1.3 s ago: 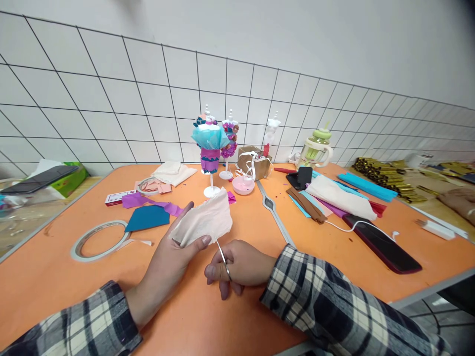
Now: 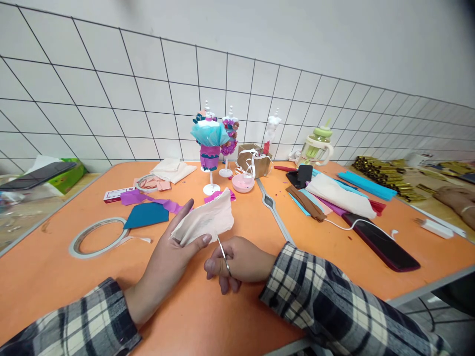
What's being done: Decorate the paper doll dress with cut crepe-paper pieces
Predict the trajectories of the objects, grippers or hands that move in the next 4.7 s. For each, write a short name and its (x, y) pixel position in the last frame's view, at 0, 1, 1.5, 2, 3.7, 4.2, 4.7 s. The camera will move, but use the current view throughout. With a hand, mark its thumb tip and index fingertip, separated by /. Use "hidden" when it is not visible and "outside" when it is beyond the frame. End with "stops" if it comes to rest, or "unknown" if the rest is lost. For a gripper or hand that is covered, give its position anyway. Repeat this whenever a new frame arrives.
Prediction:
left hand: (209, 230)/(189, 201) (211, 234)/(192, 202) (212, 234)/(193, 203) (207, 231)/(205, 211) unknown

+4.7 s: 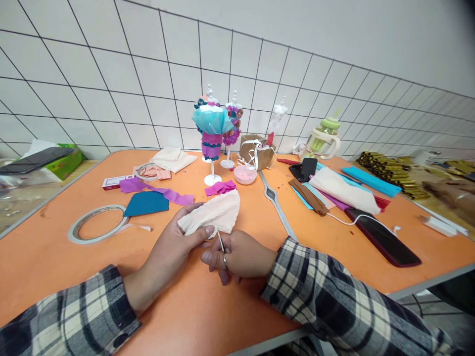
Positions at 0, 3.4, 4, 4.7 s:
large cream crepe-paper piece: (214, 214) (216, 221) stops
left hand: (216, 227)/(205, 204) (215, 229)/(212, 231) (216, 232)/(217, 240) (213, 227)/(209, 239)

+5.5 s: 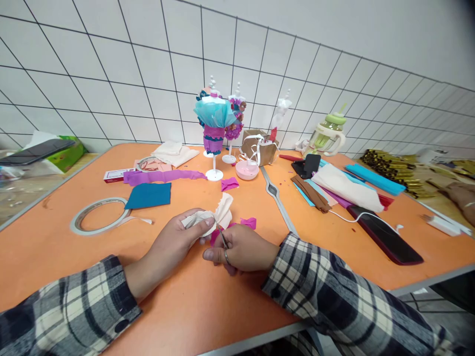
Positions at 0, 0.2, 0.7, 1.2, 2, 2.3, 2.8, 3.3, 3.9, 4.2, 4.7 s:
small metal scissors: (225, 243) (224, 244) (224, 243) (224, 242) (224, 246) (224, 245) (224, 247) (225, 253) (226, 255) (225, 252) (225, 248)
large cream crepe-paper piece: (214, 217) (214, 218) (212, 220) (210, 221) (207, 225) (207, 224) (204, 230) (205, 239) (206, 243) (205, 244) (209, 245)
left hand: (214, 221)/(212, 229) (212, 221)/(210, 230) (214, 223)/(212, 231) (216, 223)/(213, 232) (212, 221)/(212, 230) (210, 219)/(213, 215) (213, 227)/(215, 226) (214, 231)/(219, 230) (215, 237)/(216, 235) (211, 232)/(216, 230) (216, 235)/(216, 239)
right hand: (199, 260)/(218, 265) (198, 263)/(217, 263) (200, 260)/(218, 265) (200, 260)/(217, 263) (200, 265)/(217, 267) (198, 265)/(215, 271) (205, 269)/(207, 279) (209, 291)/(212, 282) (211, 294)/(214, 283) (209, 297)/(213, 281) (209, 287)/(222, 277)

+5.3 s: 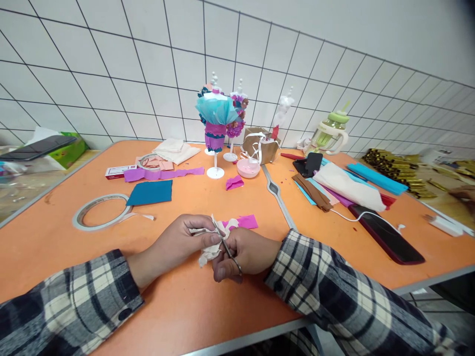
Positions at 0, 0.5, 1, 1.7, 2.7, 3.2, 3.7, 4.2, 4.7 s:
small metal scissors: (226, 245) (225, 244) (248, 205) (247, 211) (246, 211) (252, 203) (253, 201) (252, 203) (241, 220)
large cream crepe-paper piece: (212, 247) (213, 244) (220, 216) (223, 220) (215, 225) (215, 217) (214, 221) (225, 212) (211, 238)
small cream crepe-paper piece: hidden hidden (207, 205) (148, 172) (174, 180) stops
left hand: (221, 239)/(217, 243) (223, 240)/(218, 245) (210, 219)/(212, 224) (155, 174)/(150, 155) (211, 217)/(206, 226) (207, 207)/(201, 221) (204, 203)/(206, 193) (209, 217)/(215, 201) (220, 230)/(215, 236)
right hand: (212, 286)/(221, 279) (207, 280)/(216, 280) (232, 210)/(232, 224) (229, 219)/(232, 211) (225, 221)/(227, 214) (231, 208)/(236, 207) (232, 205)/(233, 205) (226, 209)/(233, 208) (217, 228)/(221, 220)

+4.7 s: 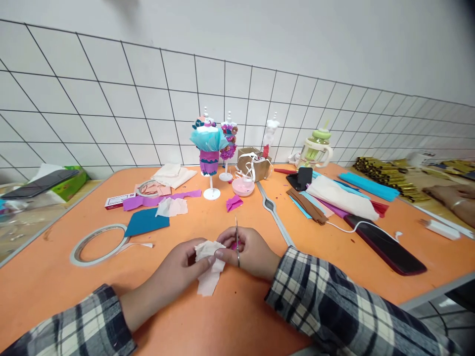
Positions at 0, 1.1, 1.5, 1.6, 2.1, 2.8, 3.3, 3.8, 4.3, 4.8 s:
small metal scissors: (237, 242) (231, 273) (229, 272) (229, 273) (230, 271) (229, 259) (227, 266) (228, 271) stops
large cream crepe-paper piece: (209, 264) (205, 244) (210, 242) (210, 241) (211, 241) (209, 242) (213, 237) (214, 242) stops
left hand: (217, 256)/(213, 262) (208, 254)/(212, 243) (214, 255)/(213, 239) (214, 255)/(212, 236) (214, 256)/(211, 232) (213, 248)/(213, 255) (216, 250)/(215, 246) (216, 255)/(217, 234) (217, 254)/(216, 227) (216, 254)/(217, 227)
right hand: (214, 254)/(219, 244) (211, 304)/(228, 301) (211, 308)/(229, 305) (210, 307)/(229, 305) (211, 307)/(226, 303) (206, 286)/(222, 290) (207, 299)/(225, 299) (207, 302)/(224, 305) stops

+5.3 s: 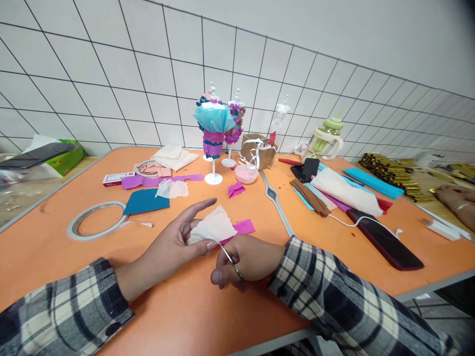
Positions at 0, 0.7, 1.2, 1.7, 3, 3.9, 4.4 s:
small metal scissors: (229, 257) (228, 260) (229, 267) (231, 273) (233, 269) (231, 263) (228, 265)
large cream crepe-paper piece: (213, 227) (212, 235) (211, 243) (206, 257) (203, 253) stops
left hand: (217, 241)/(214, 202) (217, 245)/(218, 232) (217, 258)/(215, 249) (218, 266)/(215, 264) (218, 257)/(214, 267) (219, 248)/(215, 258) (219, 253)/(213, 260)
right hand: (205, 288)/(221, 288) (209, 299)/(218, 294) (222, 312)/(217, 308) (229, 324)/(218, 316) (230, 309)/(215, 278) (226, 296)/(220, 279) (221, 302)/(231, 282)

